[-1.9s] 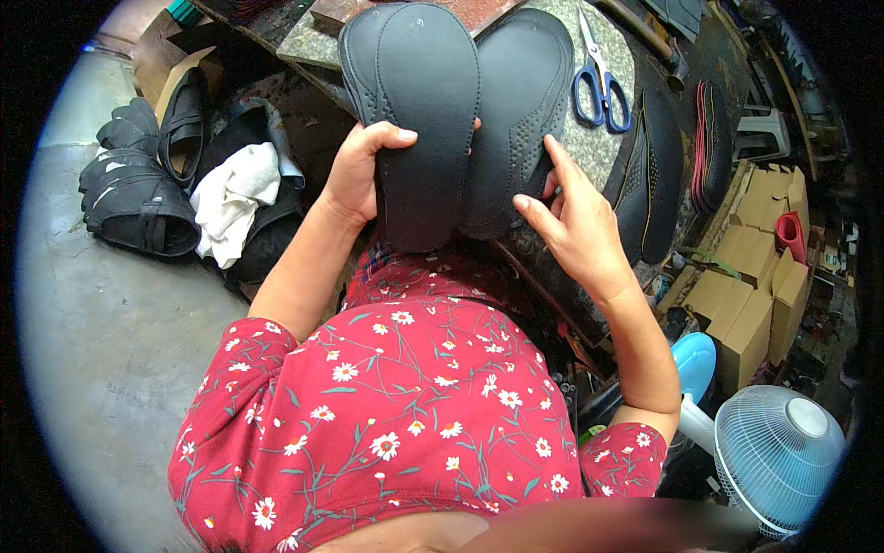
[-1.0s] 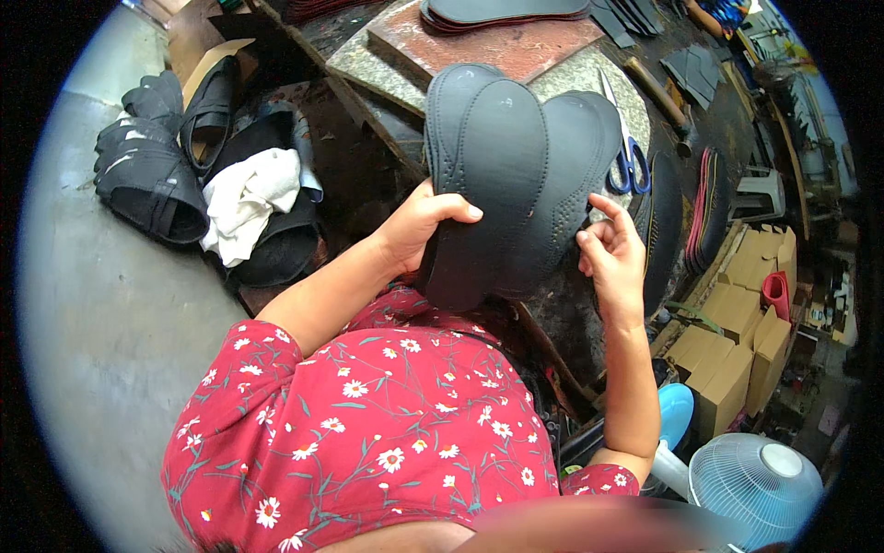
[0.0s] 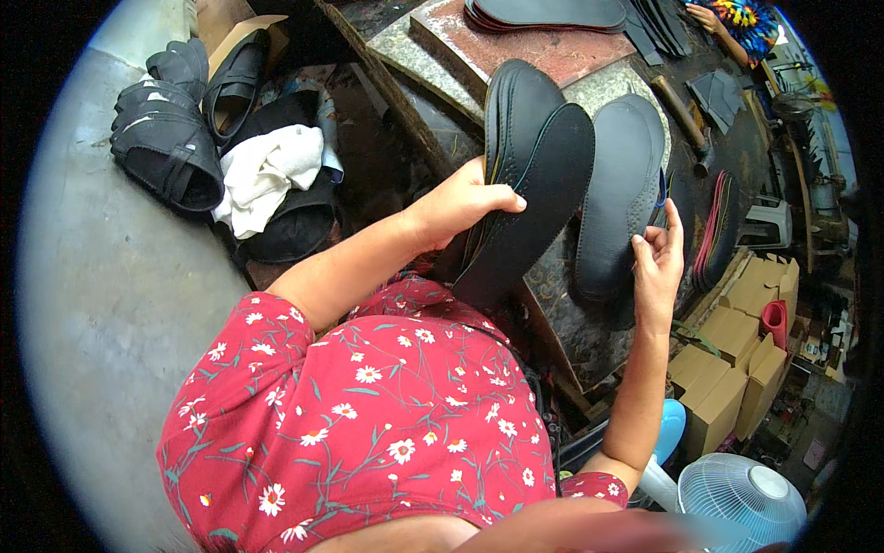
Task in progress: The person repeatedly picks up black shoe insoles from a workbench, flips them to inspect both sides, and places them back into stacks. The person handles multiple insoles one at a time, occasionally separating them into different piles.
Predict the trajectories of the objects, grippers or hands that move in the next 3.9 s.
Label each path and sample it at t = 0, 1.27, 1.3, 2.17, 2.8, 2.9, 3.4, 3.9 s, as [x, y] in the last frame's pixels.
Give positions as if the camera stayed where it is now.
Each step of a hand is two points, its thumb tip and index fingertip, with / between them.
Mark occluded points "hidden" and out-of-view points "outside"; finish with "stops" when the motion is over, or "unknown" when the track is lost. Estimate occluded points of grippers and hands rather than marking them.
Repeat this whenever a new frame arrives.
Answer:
stack of black insoles with green and yellow edges: [525, 180] [547, 154] [545, 153] [562, 138] stops
stack of black insoles with red and yellow edges: [619, 196] [722, 170] [720, 162] [719, 183] [700, 171] [696, 173] [579, 212] [569, 202]
small bunch of black insoles with yellow edges: [679, 276] [679, 276] [679, 276] [679, 276] [679, 276] [679, 276] [679, 276] [667, 261]
left hand: [520, 202]/[538, 178] [536, 147]/[531, 78] [536, 146]/[534, 80] [679, 208]/[700, 156] [685, 198]/[697, 124] [679, 197]/[691, 129] [573, 219]/[588, 173] [561, 206]/[573, 166]
right hand: [632, 237]/[666, 201] [646, 203]/[672, 181] [638, 202]/[663, 179] [636, 210]/[670, 186] [626, 215]/[651, 185] [622, 227]/[644, 195] [650, 280]/[681, 271] [645, 302]/[674, 287]

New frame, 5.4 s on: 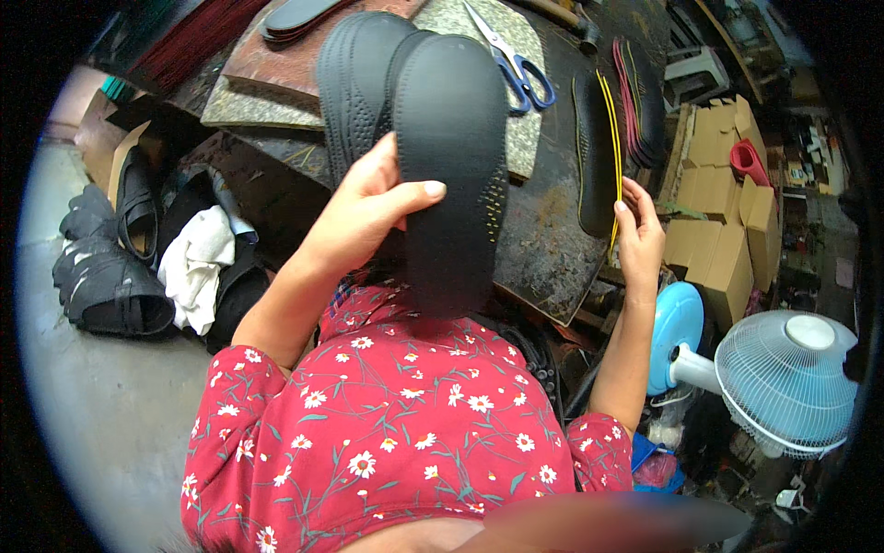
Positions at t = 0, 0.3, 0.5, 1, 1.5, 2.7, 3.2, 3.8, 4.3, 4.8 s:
stack of black insoles with green and yellow edges: [362, 108] [362, 108] [362, 108] [362, 108] [362, 108] [362, 108] [362, 108] [362, 108] [362, 108] [393, 122]
stack of black insoles with red and yellow edges: [452, 173] [427, 190] [445, 204] [475, 175] [495, 161] [531, 210] [540, 258] [587, 147] stops
small bunch of black insoles with yellow edges: [601, 155] [590, 152] [590, 152] [590, 152] [590, 152] [648, 176] [567, 204] [616, 136] [598, 142] [598, 142]
left hand: [439, 181]/[441, 131] [471, 189]/[477, 132] [495, 201]/[495, 129] [480, 170]/[485, 127] [483, 174]/[482, 119] [526, 197]/[519, 148] [525, 168]/[529, 139] [522, 174]/[528, 132] [347, 151]/[318, 148] [425, 158]/[399, 121]
right hand: [618, 202]/[623, 181] [609, 198]/[611, 176] [542, 215]/[534, 180] [534, 194]/[541, 156] [544, 192]/[554, 157] [644, 230]/[674, 181] [599, 229]/[603, 176] [639, 169]/[632, 143] [582, 163]/[586, 137] [467, 181]/[467, 152]

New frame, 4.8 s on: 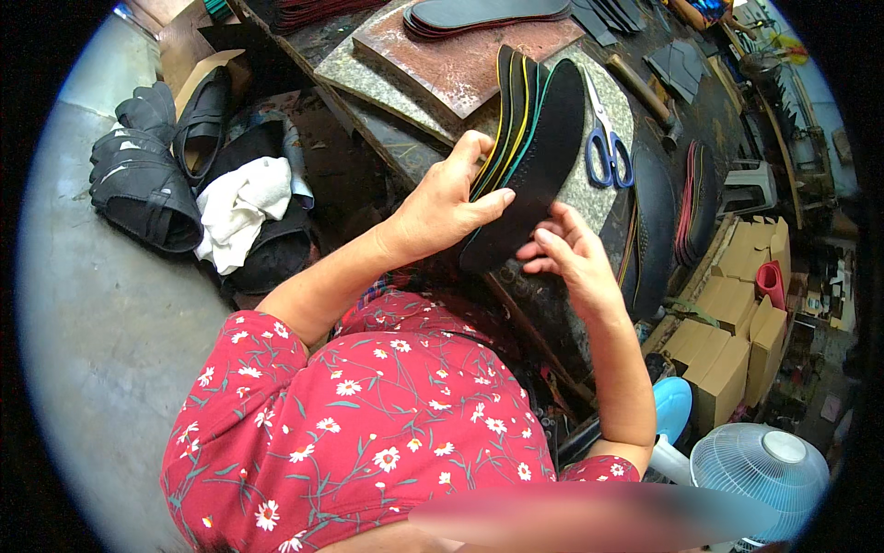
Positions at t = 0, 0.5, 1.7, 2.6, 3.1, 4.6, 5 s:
stack of black insoles with green and yellow edges: [525, 159] [630, 159] [566, 188] [569, 193] stops
left hand: [512, 195]/[499, 153] [573, 235]/[578, 163] [548, 192]/[561, 175] [537, 181]/[557, 173] [532, 164]/[560, 172] [546, 164]/[556, 157] [532, 143]/[560, 154]
right hand: [536, 228]/[540, 202] [574, 227]/[609, 180] [587, 232]/[594, 217] [605, 226]/[614, 202] [609, 229]/[627, 199] [610, 246]/[629, 223] [610, 246]/[628, 224]

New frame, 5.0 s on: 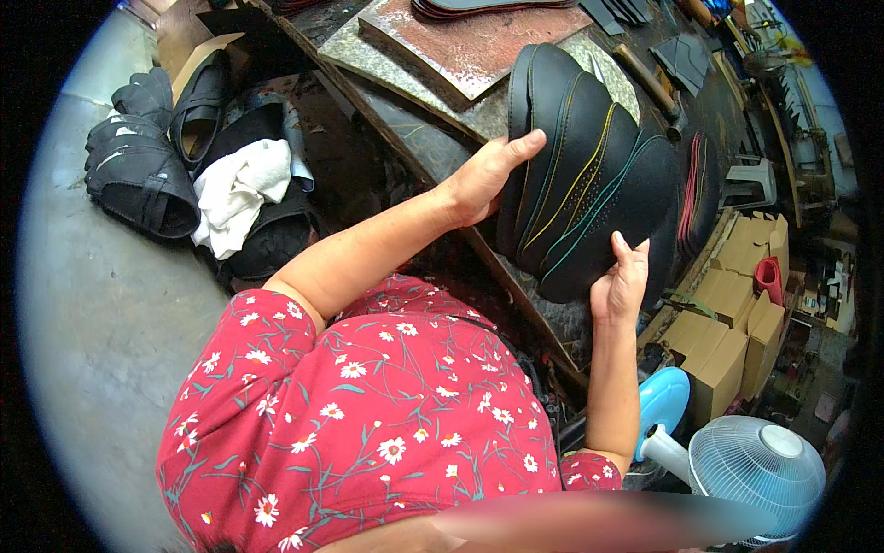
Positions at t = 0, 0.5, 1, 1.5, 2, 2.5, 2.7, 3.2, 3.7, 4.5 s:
stack of black insoles with green and yellow edges: [580, 177] [580, 184] [589, 178] [594, 180] [581, 173] [575, 176] [578, 193] [546, 227] [555, 246] [748, 186]
left hand: [539, 129]/[566, 141] [550, 168]/[561, 155] [543, 168]/[558, 153] [555, 191]/[563, 166] [546, 173]/[554, 149] [548, 181]/[551, 152] [568, 232]/[572, 192] [537, 162]/[545, 142] [529, 233]/[526, 187] [520, 156]/[536, 127]
right hand: [614, 235]/[632, 213] [618, 231]/[626, 206] [618, 241]/[632, 214] [607, 241]/[620, 211] [608, 241]/[615, 212] [601, 238]/[620, 204] [571, 243]/[599, 194] [575, 281]/[600, 219] [591, 295]/[608, 271] [744, 214]/[747, 212]

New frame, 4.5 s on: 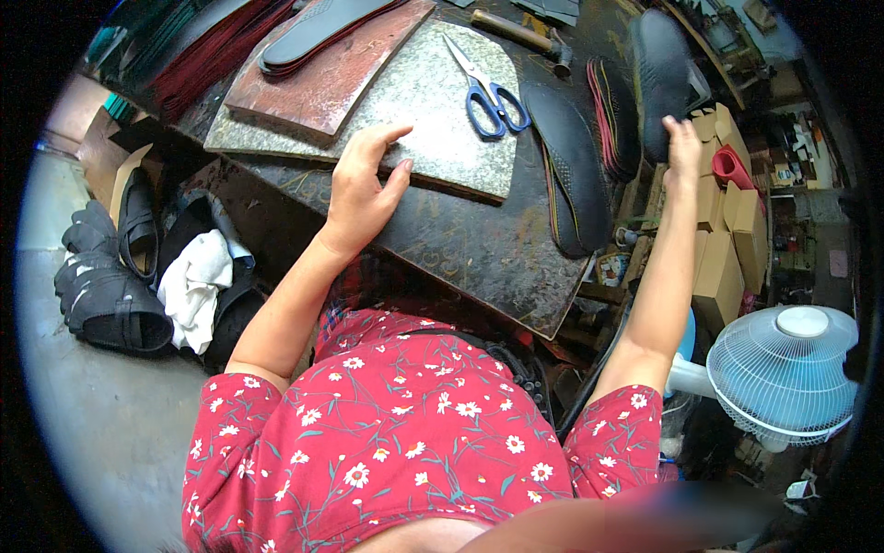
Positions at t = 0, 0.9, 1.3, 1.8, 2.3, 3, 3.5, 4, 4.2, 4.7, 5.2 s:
stack of black insoles with green and yellow edges: [660, 86] [616, 113] stops
small bunch of black insoles with yellow edges: [573, 166] [583, 169] [591, 171] [593, 167] [585, 165] [592, 179] [531, 152] stops
stack of black insoles with red edges: [325, 30] [325, 30] [325, 30] [325, 30] [325, 30] [325, 30] [325, 30] [341, 16] [338, 15] [443, 146] [446, 176]
left hand: [403, 162]/[404, 129] [408, 165]/[415, 144] [405, 164]/[413, 146] [410, 169]/[415, 151] [408, 168]/[417, 151] [408, 171]/[414, 153] [396, 114]/[397, 80] [334, 35]/[312, 14] [341, 28]/[336, 12] [426, 212]/[417, 156] [418, 192]/[426, 158]
right hand: [669, 116]/[673, 112] [587, 192]/[612, 163] [594, 194]/[611, 173] [595, 201]/[623, 178] [584, 212]/[619, 184] [622, 215]/[630, 203] [527, 230]/[536, 199] [482, 202]/[475, 171] [464, 163]/[460, 133] [451, 160]/[458, 147] [463, 189]/[466, 165]

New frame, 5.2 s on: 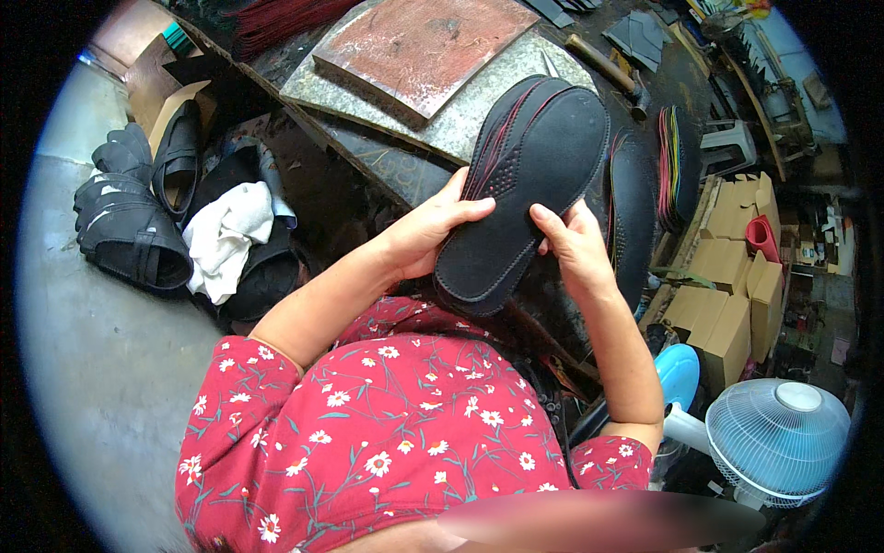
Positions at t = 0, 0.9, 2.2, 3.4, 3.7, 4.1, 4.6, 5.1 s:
stack of black insoles with red edges: [522, 191] [538, 172] [549, 158] [539, 174] [545, 177] [603, 168] [512, 245] [536, 246]
left hand: [495, 200]/[502, 167] [502, 192]/[496, 135] [497, 169]/[508, 148] [489, 192]/[488, 151] [494, 196]/[493, 150] [532, 206]/[514, 133] [476, 218]/[470, 135] [480, 191]/[471, 152]
right hand: [532, 206]/[536, 183] [581, 210]/[587, 186] [591, 220]/[595, 189] [584, 236]/[586, 198] [577, 232]/[588, 193] [606, 237]/[625, 189] [571, 284]/[570, 244] [592, 289]/[608, 258]

